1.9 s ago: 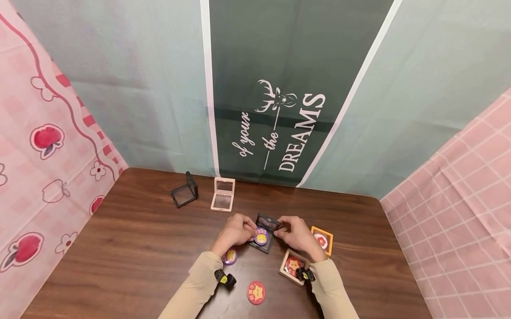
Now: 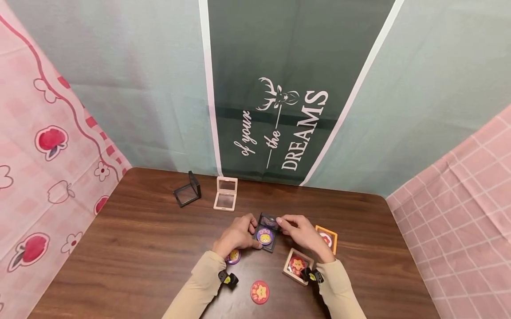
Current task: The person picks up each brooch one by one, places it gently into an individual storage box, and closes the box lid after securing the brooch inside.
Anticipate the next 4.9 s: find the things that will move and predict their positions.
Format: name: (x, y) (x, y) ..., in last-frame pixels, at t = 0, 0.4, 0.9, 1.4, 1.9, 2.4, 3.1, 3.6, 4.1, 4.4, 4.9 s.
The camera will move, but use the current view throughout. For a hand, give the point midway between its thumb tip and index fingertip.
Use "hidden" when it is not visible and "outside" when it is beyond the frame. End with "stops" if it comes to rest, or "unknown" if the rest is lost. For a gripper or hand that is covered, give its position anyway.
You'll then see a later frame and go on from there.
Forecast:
left hand: (263, 240) (264, 238) (265, 234) (264, 235) (263, 239) (267, 238) (270, 235) (270, 235) (269, 236) (255, 227) (206, 206)
right hand: (282, 226) (282, 226) (282, 226) (282, 226) (281, 228) (279, 238) (281, 245) (281, 246) (281, 247) (280, 246) (272, 239)

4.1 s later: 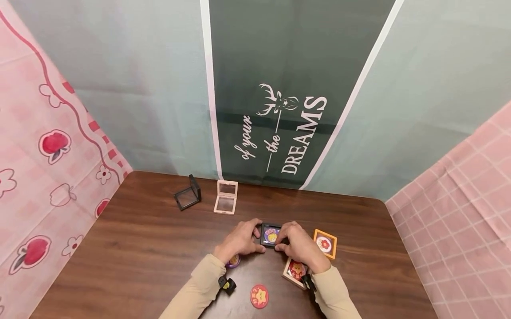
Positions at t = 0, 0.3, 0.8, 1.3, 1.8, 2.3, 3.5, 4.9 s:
black display box: (189, 195) (189, 195) (189, 195) (191, 193) (190, 192) (191, 193) (187, 204) (201, 231)
left hand: (268, 239) (255, 230) (206, 208) (185, 191) (191, 184) (196, 187) (185, 201) (197, 228)
right hand: (281, 250) (280, 249) (271, 242) (237, 259) (230, 259) (234, 262) (236, 266) (240, 266)

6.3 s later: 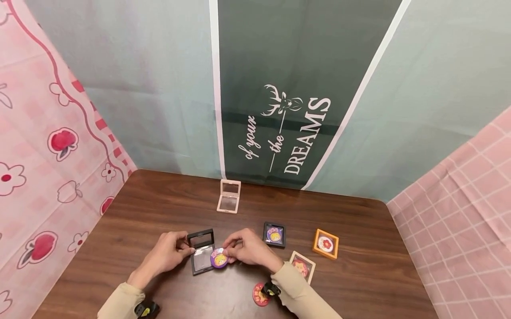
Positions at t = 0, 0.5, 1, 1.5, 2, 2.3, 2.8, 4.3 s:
purple round brooch: (220, 258) (208, 256) stops
right hand: (226, 256) (215, 254) (211, 256) (212, 254) (214, 252) (213, 255) (212, 255) (217, 267)

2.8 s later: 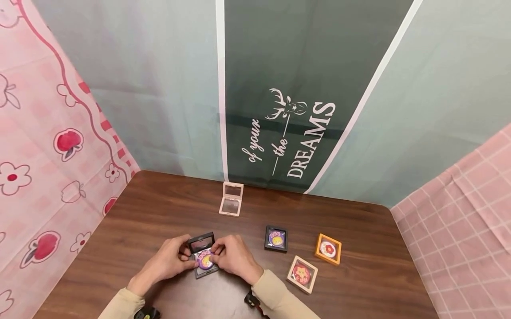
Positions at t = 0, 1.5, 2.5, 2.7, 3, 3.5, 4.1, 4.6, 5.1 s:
left hand: (199, 260) (206, 258) (210, 278) (208, 279) (207, 279) (205, 281) (212, 253) (219, 216) (223, 199)
right hand: (214, 258) (218, 270) (223, 267) (222, 268) (221, 270) (221, 270) (228, 271) (248, 285) (263, 305)

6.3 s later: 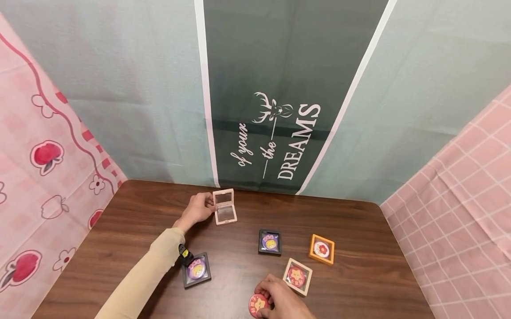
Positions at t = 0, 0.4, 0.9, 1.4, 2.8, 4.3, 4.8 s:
pale pink display box: (225, 206) (225, 208) (227, 218) (229, 229) (232, 249) stops
red star brooch: (259, 306) (257, 308) (258, 306) (257, 303) (244, 282) (235, 254) (234, 255)
left hand: (219, 208) (219, 210) (220, 219) (220, 229) (225, 249) stops
right hand: (261, 312) (261, 310) (263, 303) (262, 300) (252, 280) (244, 254) (246, 255)

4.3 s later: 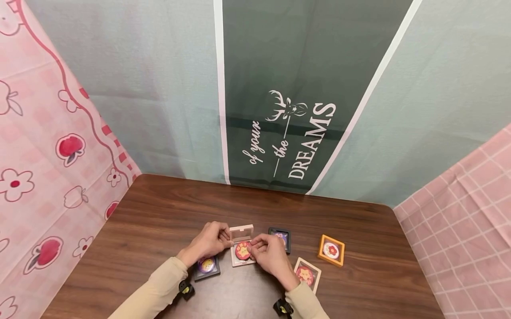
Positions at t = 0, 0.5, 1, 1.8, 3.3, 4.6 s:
left hand: (235, 246) (235, 246) (235, 246) (246, 234) (247, 263) (244, 268)
right hand: (254, 251) (255, 252) (258, 251) (252, 261) (255, 264) (255, 266)

